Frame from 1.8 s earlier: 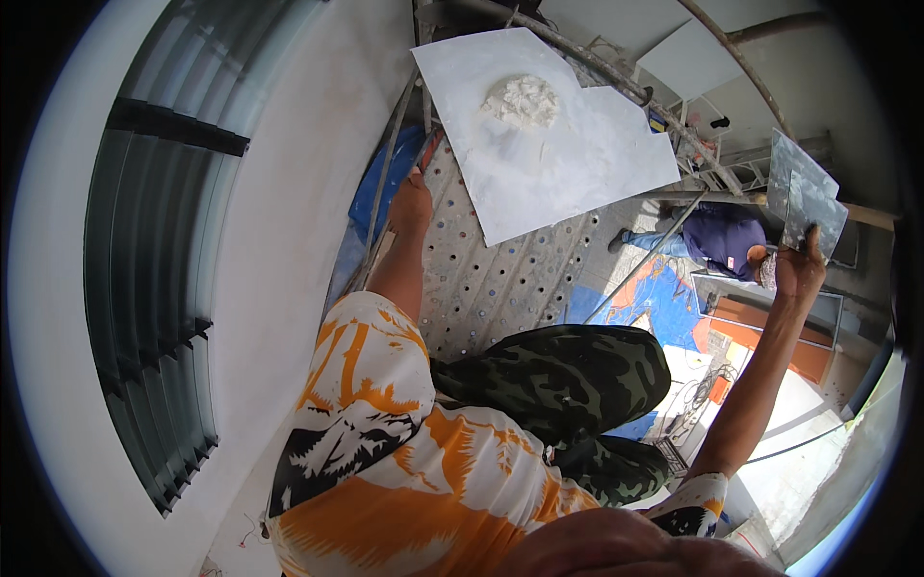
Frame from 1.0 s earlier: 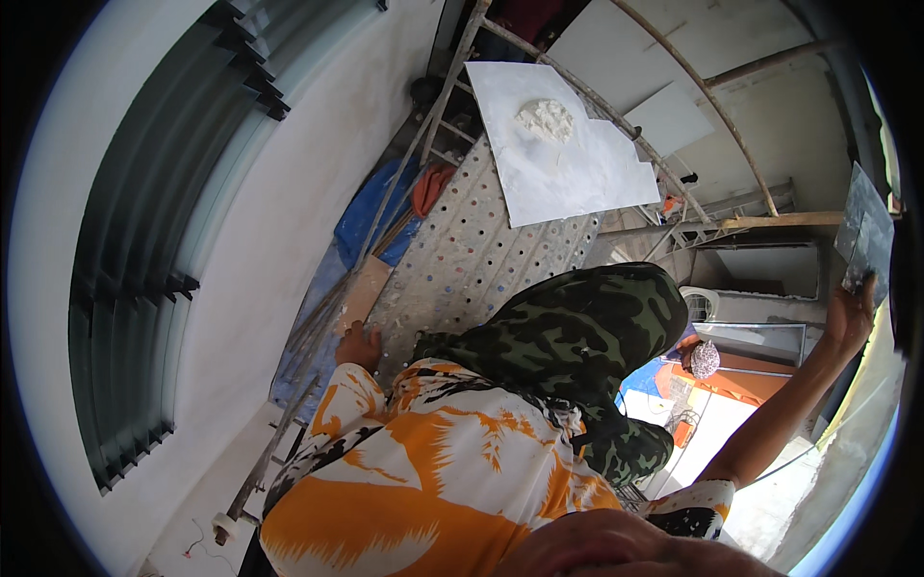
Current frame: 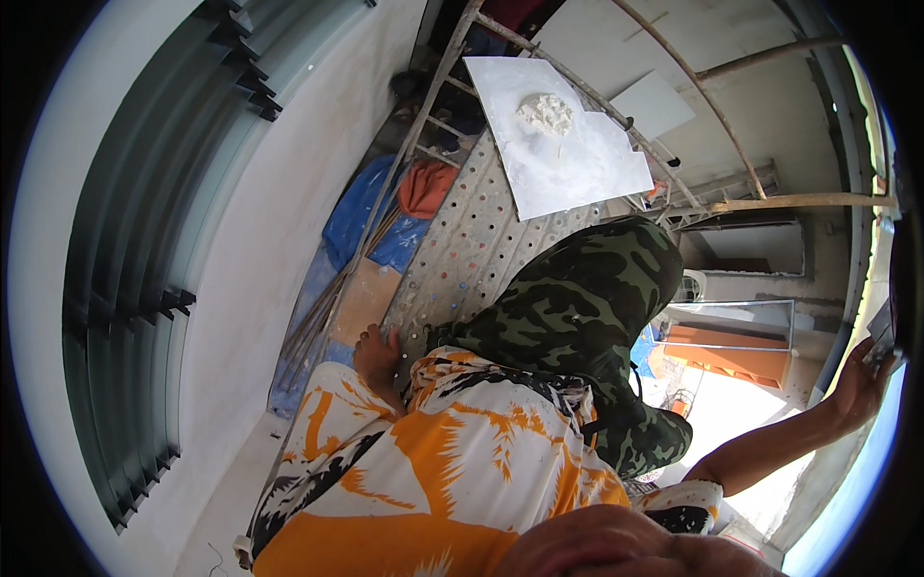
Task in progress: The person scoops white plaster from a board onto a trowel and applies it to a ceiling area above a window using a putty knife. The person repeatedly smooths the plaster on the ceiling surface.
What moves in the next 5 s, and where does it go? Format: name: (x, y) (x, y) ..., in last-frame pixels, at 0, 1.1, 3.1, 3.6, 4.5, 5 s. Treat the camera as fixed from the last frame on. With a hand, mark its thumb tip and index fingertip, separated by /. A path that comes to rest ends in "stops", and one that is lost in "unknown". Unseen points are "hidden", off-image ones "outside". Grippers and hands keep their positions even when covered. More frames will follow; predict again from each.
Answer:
large metal plastering blade: (884, 317) (882, 210) hidden hidden (701, 20) (649, 72)
small metal putty scraper: (882, 346) (877, 256) hidden hidden (742, 48) (689, 84)
left hand: (395, 332)/(377, 335) (397, 332)/(378, 336) (399, 339)/(384, 340) (392, 352)/(385, 343) (395, 351)/(384, 349) (348, 292)/(343, 288)
right hand: (885, 359)/(890, 340) (870, 283)/(867, 263) unknown

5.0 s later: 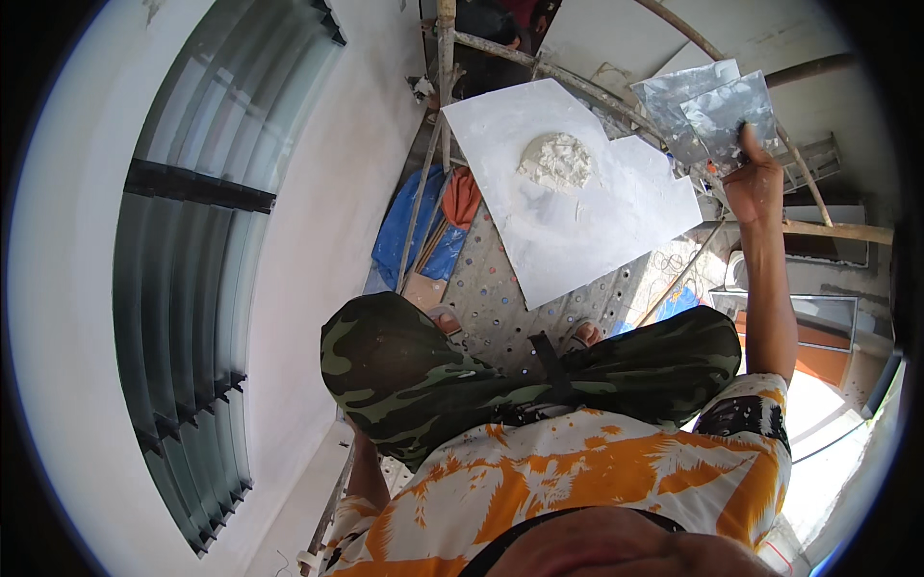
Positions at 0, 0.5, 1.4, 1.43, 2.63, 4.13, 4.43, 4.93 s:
large metal plastering blade: (676, 105) (610, 133) (450, 135) (445, 136) (354, 28) (312, 55) (323, 40) (328, 43)
small metal putty scraper: (733, 120) (656, 161) (674, 234) (672, 234) (605, 189) (612, 198) (610, 189) (626, 166)
left hand: (366, 381)/(365, 370) (612, 174)/(602, 176) (434, 144)/(435, 151) (431, 145)/(433, 153) (294, 26)/(313, 16) (234, 59)/(282, 30) (237, 60)/(280, 29) (246, 60)/(289, 30)
right hand: (749, 131)/(736, 118) (671, 173)/(665, 160) (683, 234)/(677, 228) (685, 235)/(679, 230) (604, 193)/(586, 185) (607, 206)/(591, 199) (610, 193)/(593, 188) (617, 182)/(600, 173)

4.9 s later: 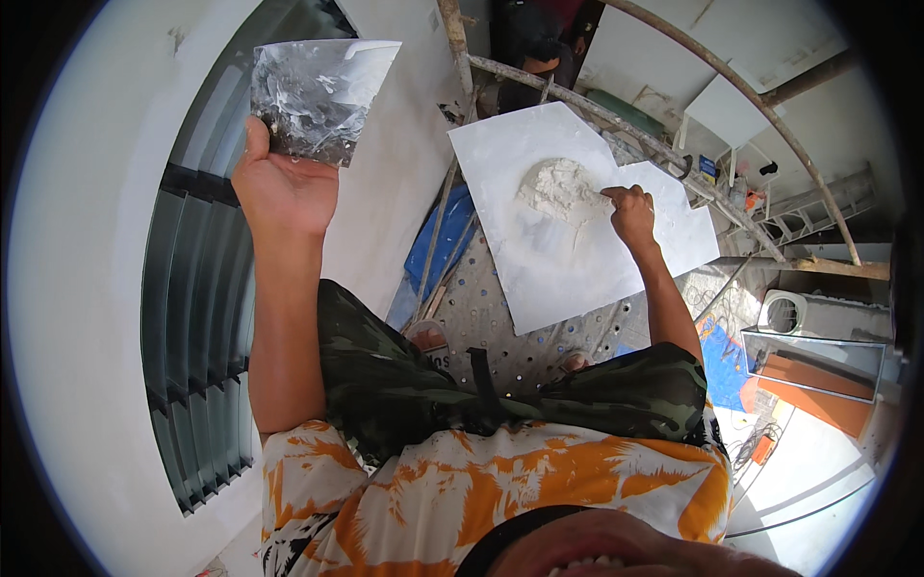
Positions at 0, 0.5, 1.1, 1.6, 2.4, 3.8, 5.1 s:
large metal plastering blade: (319, 98) (341, 97) (335, 96) (355, 89) (493, 153) (574, 219) (418, 89)
small metal putty scraper: (625, 195) (603, 225) (622, 203) (615, 222) (599, 242) (636, 280) (639, 247)
left hand: (256, 115)/(290, 87) (273, 103)/(308, 80) (277, 103)/(307, 85) (309, 89)/(334, 74) (463, 127)/(477, 128) (569, 187)/(572, 182) (397, 70)/(412, 71)
right hand: (615, 210)/(599, 200) (593, 231)/(589, 212) (617, 212)/(602, 200) (611, 232)/(597, 220) (613, 254)/(608, 240) (639, 256)/(633, 248) (642, 250)/(645, 237)

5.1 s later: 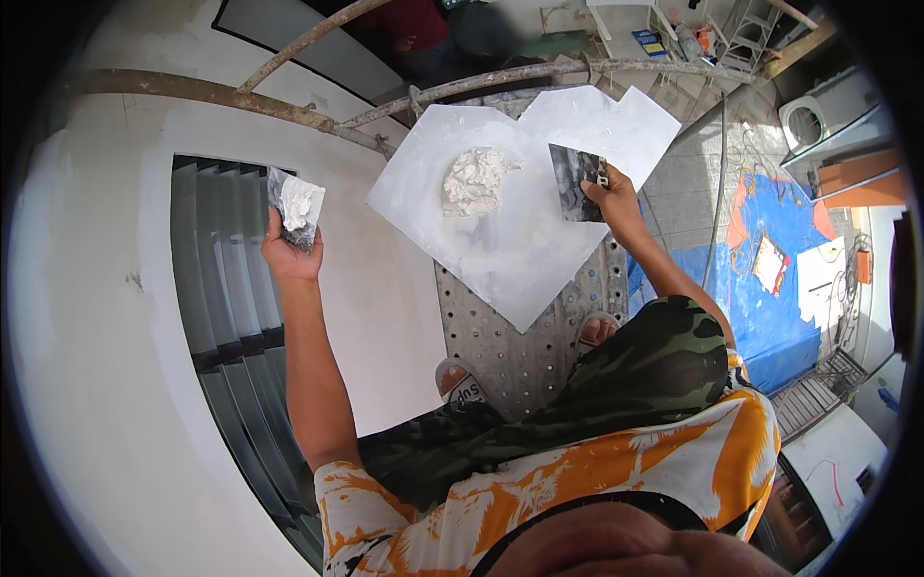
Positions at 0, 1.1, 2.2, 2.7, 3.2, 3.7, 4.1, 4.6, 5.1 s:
large metal plastering blade: (296, 208) (292, 260) (395, 242) (398, 246) (402, 248) (437, 225) (407, 224) (449, 230) (431, 224)
small metal putty scraper: (579, 183) (514, 206) (521, 161) (531, 165) (557, 212) (490, 220) (551, 184) (509, 215) (534, 205)
left hand: (269, 210)/(282, 199) (253, 255)/(269, 240) (359, 237)/(373, 218) (361, 242)/(377, 224) (369, 244)/(384, 227) (399, 219)/(412, 204) (371, 222)/(382, 206) (417, 229)/(428, 218) (399, 212)/(418, 192)
right hand: (584, 184)/(578, 170) (521, 211)/(509, 218) (516, 173)/(496, 166) (535, 175)/(507, 166) (552, 229)/(536, 211) (522, 214)/(478, 224) (551, 196)/(533, 190) (532, 224)/(487, 216) (549, 213)/(532, 195)

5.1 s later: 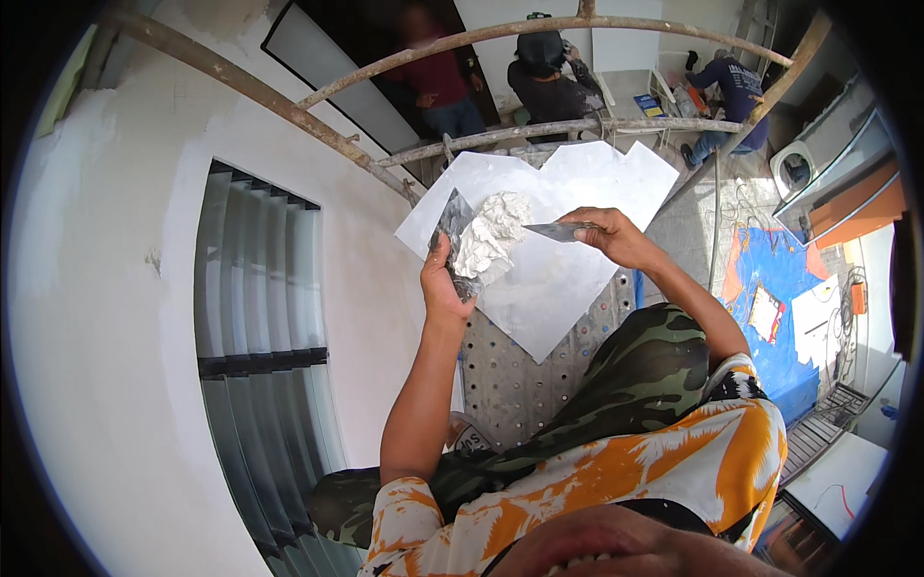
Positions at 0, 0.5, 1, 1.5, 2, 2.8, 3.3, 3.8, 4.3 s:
large metal plastering blade: (468, 247) (457, 229) (440, 248) (278, 424) (219, 353) (266, 436) (259, 482) outside outside
small metal putty scraper: (560, 231) (563, 235) (567, 190) (479, 264) (296, 205) (251, 404) (221, 369) (163, 293) (162, 324)
left hand: (441, 232)/(457, 219) (420, 218)/(438, 201) (410, 235)/(428, 226) (259, 425)/(267, 415) (205, 364)/(209, 355) (249, 441)/(256, 433) (244, 490)/(249, 482) outside outside
right hand: (572, 238)/(559, 222) (569, 213)/(557, 205) (581, 190)/(565, 168) (473, 258)/(467, 247) (287, 202)/(292, 199) (255, 396)/(242, 412) (220, 366)/(215, 362) (179, 305)/(164, 289) (180, 331)/(157, 319)

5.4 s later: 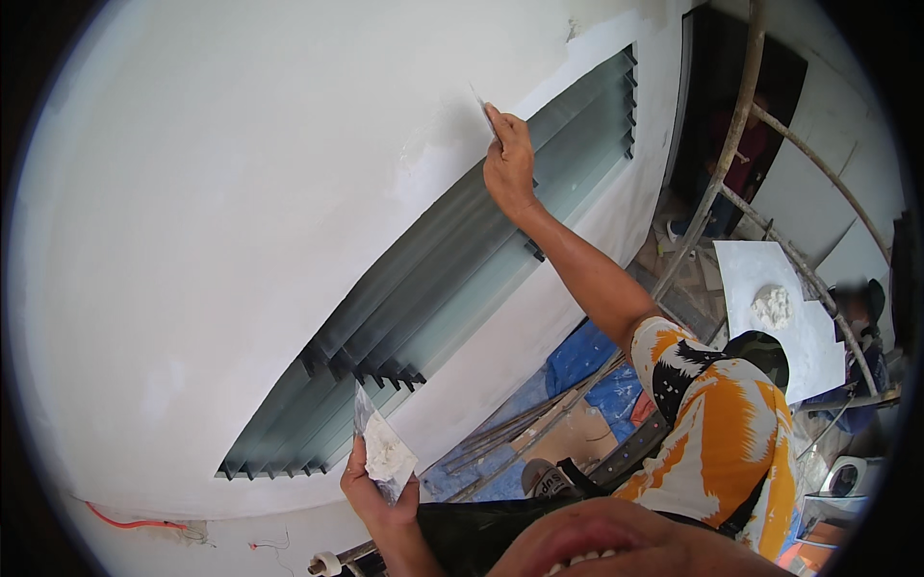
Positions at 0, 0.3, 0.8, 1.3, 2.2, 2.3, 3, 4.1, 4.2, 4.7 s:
large metal plastering blade: (383, 447) (377, 460) (396, 439) (387, 439) (397, 401) (403, 402) (377, 412) (370, 456) (364, 459) (351, 451)
small metal putty scraper: (487, 115) (560, 46) (376, 224) (529, 65) (467, 327) (466, 320) (507, 301) (522, 97) (545, 99) (517, 108)
left hand: (353, 439)/(366, 425) (350, 453)/(364, 439) (361, 429)/(376, 413) (357, 430)/(369, 414) (361, 399)/(369, 383) (365, 399)/(372, 384) (348, 411)/(354, 393) (340, 452)/(353, 437) (336, 455)/(349, 440) (329, 449)/(342, 444)
right hand: (500, 144)/(487, 110) (562, 70)/(558, 44) (395, 241)/(368, 208) (528, 94)/(528, 64) (481, 339)/(430, 348) (484, 337)/(432, 351) (526, 293)/(498, 297) (539, 110)/(534, 87) (548, 116)/(549, 96) (527, 123)/(524, 93)

